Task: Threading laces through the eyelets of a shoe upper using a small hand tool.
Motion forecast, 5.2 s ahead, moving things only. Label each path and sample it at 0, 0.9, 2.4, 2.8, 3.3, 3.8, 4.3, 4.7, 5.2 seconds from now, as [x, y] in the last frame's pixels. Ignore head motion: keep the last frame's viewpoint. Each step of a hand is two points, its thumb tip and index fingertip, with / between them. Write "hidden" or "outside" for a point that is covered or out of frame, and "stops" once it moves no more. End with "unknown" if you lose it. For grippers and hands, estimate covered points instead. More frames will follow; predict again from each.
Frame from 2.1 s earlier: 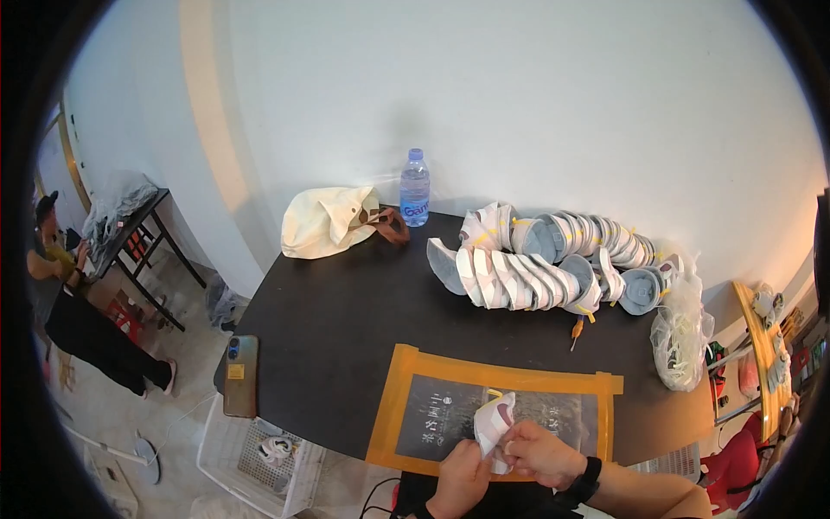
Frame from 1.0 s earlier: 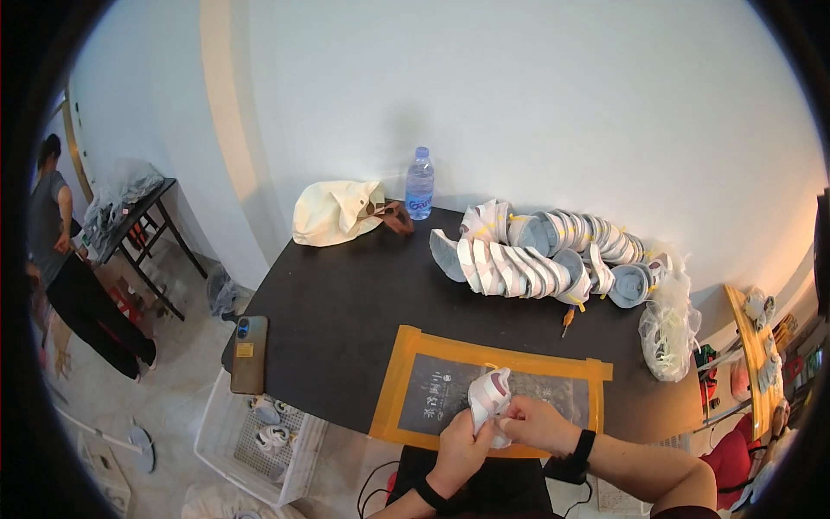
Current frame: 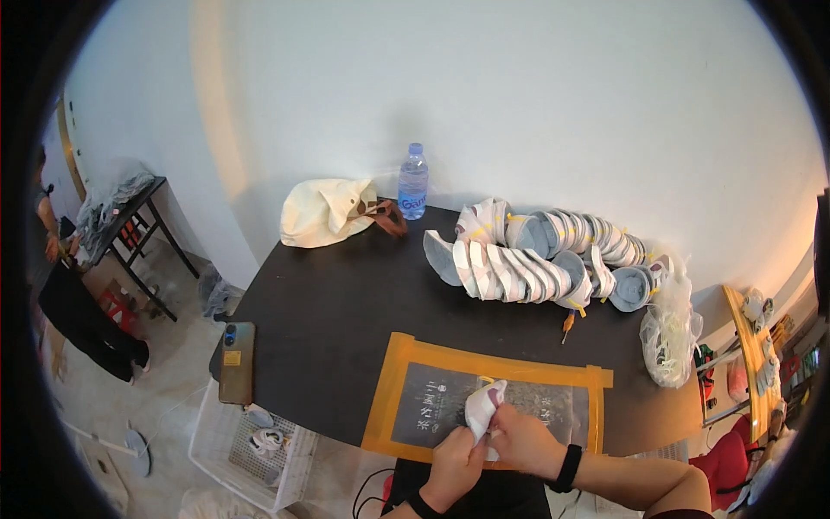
white and pink shoe upper: [484, 414] [488, 412] [498, 454] [494, 449] [477, 457] stops
green-handled lacing hook: [504, 430] [502, 438] [531, 447] [540, 446] [566, 450] [515, 442] [519, 444] [533, 458] [533, 452]
white shoelace: [499, 429] [504, 426] [509, 457] [505, 452] [489, 452] [490, 448] [489, 450] [493, 455] [492, 456]
left hand: [483, 440]/[480, 438] [485, 433]/[485, 426] [494, 450]/[497, 421] [486, 454]/[489, 421] [465, 450]/[471, 417] [478, 450]/[480, 423] [474, 448]/[479, 430] [475, 438]/[487, 425] [480, 431]/[494, 425]
right hand: [492, 439]/[487, 432] [513, 468]/[510, 450] [513, 454]/[507, 441] [530, 447]/[537, 441] [543, 460]/[537, 446] [497, 455]/[495, 448] [499, 459]/[496, 453] [517, 474]/[510, 474] [515, 463]/[505, 462]

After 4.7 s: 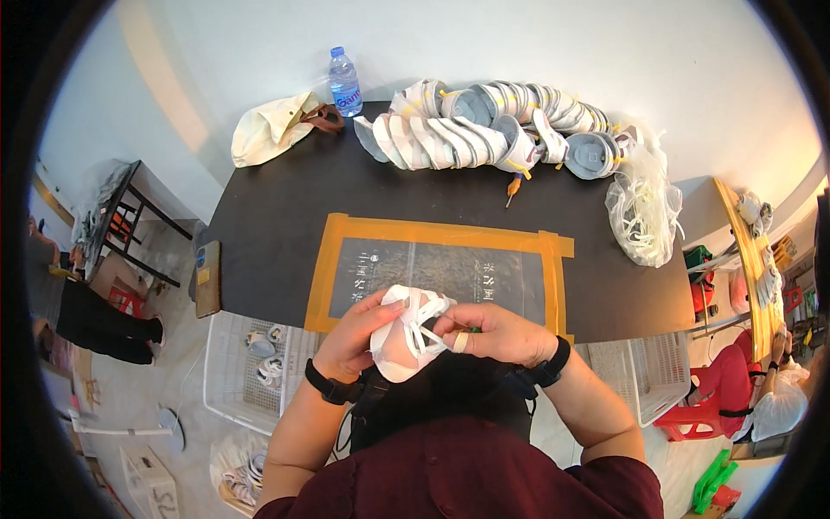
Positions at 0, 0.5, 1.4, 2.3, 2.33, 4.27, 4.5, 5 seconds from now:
white and pink shoe upper: [407, 332] [409, 329] [420, 330] [403, 330] [403, 330] [414, 298] stops
green-handled lacing hook: [464, 328] [468, 323] [455, 321] [457, 324] [457, 324] [457, 316] [451, 317] [447, 311]
white shoelace: [420, 324] [422, 327] [430, 323] [415, 324] [415, 324] [431, 292] stops
left hand: [397, 305]/[417, 293] [404, 297]/[425, 294] [414, 315]/[423, 296] [393, 302]/[412, 291] [392, 302]/[412, 292] [417, 323]/[418, 305] stops
right hand: [447, 346]/[442, 347] [449, 336]/[437, 334] [432, 330]/[425, 321] [432, 334]/[424, 333] [432, 335]/[423, 334] [433, 308]/[432, 307] [430, 313]/[432, 311] [439, 307]/[440, 310]

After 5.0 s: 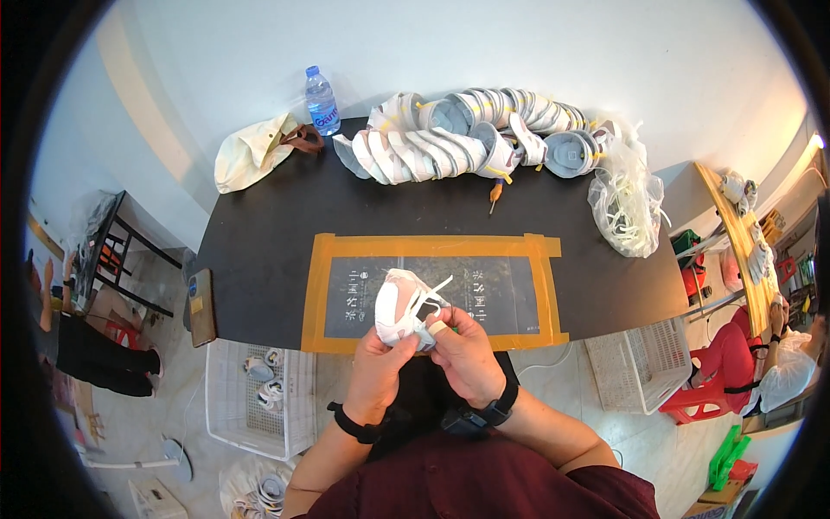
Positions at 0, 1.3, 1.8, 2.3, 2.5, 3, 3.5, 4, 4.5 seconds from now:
white and pink shoe upper: [406, 310] [405, 291] [405, 292] [413, 290] [413, 295] [410, 288] [409, 289] [390, 294] [401, 310]
white shoelace: [423, 301] [422, 283] [423, 284] [432, 282] [435, 288] [430, 279] [417, 281] [402, 283] [409, 300]
left hand: [416, 337]/[411, 316] [412, 312]/[411, 300] [412, 313]/[409, 305] [416, 313]/[408, 309] [417, 318]/[410, 310] [410, 318]/[408, 311] [411, 319]/[407, 311] [385, 309]/[390, 297] [400, 319]/[400, 309]
right hand: [432, 319]/[433, 322] [442, 328]/[436, 314] [445, 332]/[435, 314] [441, 323]/[437, 314] [439, 318]/[435, 310] [422, 314]/[426, 309] [423, 318]/[423, 308] [435, 320]/[425, 307] [424, 333]/[415, 316]

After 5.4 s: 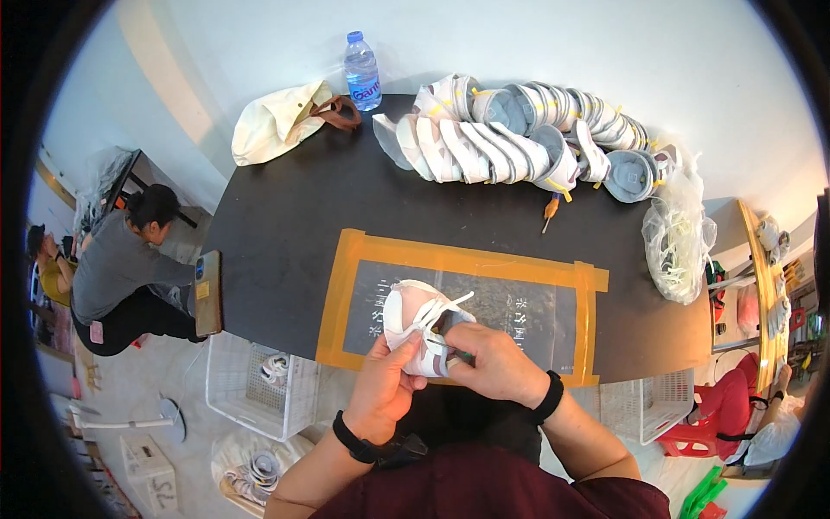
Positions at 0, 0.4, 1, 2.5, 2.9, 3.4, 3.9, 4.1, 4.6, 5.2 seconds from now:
white and pink shoe upper: [423, 328] [423, 327] [424, 356] [436, 357] [441, 353] [437, 362] [439, 374] [442, 373] [448, 377] [448, 378]
green-handled lacing hook: [460, 354] [460, 355] [524, 353] [468, 379] [489, 382] [514, 382] [461, 403] [463, 390] [477, 392] [488, 386]
white shoelace: [432, 318] [432, 317] [422, 331] [451, 344] [447, 340] [442, 337] [452, 375] [450, 384] [461, 376] [457, 381]
left hand: [413, 334]/[412, 324] [413, 331]/[412, 321] [379, 345]/[406, 343] [430, 361]/[435, 352] [423, 352]/[427, 337] [396, 350]/[424, 344] [421, 385]/[425, 372] [427, 389]/[432, 379] [446, 398]/[449, 380] [448, 397]/[456, 384]
right hand: [456, 360]/[455, 351] [454, 366]/[453, 356] [503, 353]/[493, 344] [458, 378]/[453, 367] [469, 373]/[467, 362] [485, 375]/[484, 359] [469, 407]/[459, 389] [462, 402]/[462, 383] [465, 397]/[471, 388] [472, 405]/[477, 397]

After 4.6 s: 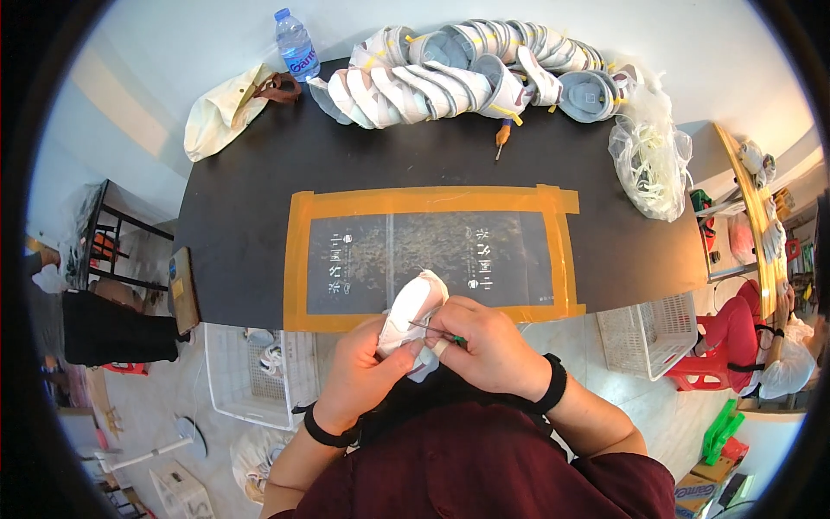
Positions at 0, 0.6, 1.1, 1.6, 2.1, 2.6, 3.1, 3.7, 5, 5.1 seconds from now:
white and pink shoe upper: [414, 323] [412, 324] [403, 332] [359, 280] [393, 328] [394, 323] [402, 328] [400, 318] [394, 302] [394, 302]
green-handled lacing hook: [447, 336] [458, 328] [472, 289] [467, 304] [462, 321] [425, 329] [463, 315] [464, 321] [450, 310] [450, 310]
white shoelace: [427, 320] [422, 325] [417, 330] [373, 260] [406, 338] [410, 342] [415, 334] [417, 330] [417, 310] [416, 310]
left hand: [415, 347]/[417, 327] [415, 345]/[423, 330] [370, 328]/[389, 313] [379, 322]/[359, 260] [364, 343]/[383, 281] [395, 337]/[395, 296] [386, 334]/[396, 289] [393, 334]/[393, 288] [406, 319]/[395, 272] [409, 318]/[395, 274]
right hand: [435, 343]/[440, 333] [443, 350]/[447, 341] [438, 301]/[428, 293] [424, 264]/[412, 258] [418, 331]/[407, 313] [418, 341]/[419, 327] [429, 321]/[429, 313] [425, 332]/[431, 326] [421, 314]/[421, 304] [421, 313]/[421, 305]

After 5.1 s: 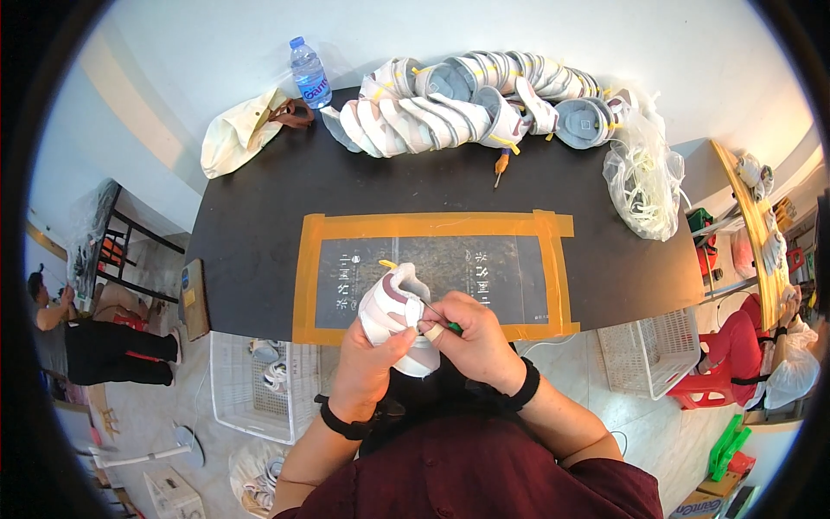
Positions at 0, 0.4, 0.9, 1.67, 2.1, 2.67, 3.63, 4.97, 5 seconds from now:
white and pink shoe upper: [398, 318] [387, 305] [383, 300] [394, 299] [393, 299] [392, 316] [395, 328] [419, 290] [419, 292]
green-handled lacing hook: [450, 327] [435, 324] [425, 322] [438, 321] [445, 320] [426, 300] [413, 303] hidden hidden
white shoelace: [419, 326] [416, 313] [415, 312] [417, 308] [418, 306] [405, 325] [406, 333] hidden hidden
left hand: [412, 333]/[400, 292] [402, 322]/[391, 291] [403, 319]/[397, 296] [410, 315]/[406, 298] [401, 309]/[404, 295] [387, 316]/[387, 286] [389, 329]/[385, 294] [435, 354]/[447, 305] [433, 352]/[450, 307]
right hand: [424, 328]/[423, 322] [440, 331]/[442, 323] [431, 330]/[423, 317] [418, 319]/[422, 309] [453, 329]/[454, 313] [406, 315]/[399, 304] [402, 314]/[386, 296] [450, 302]/[436, 295] [452, 307]/[438, 301]

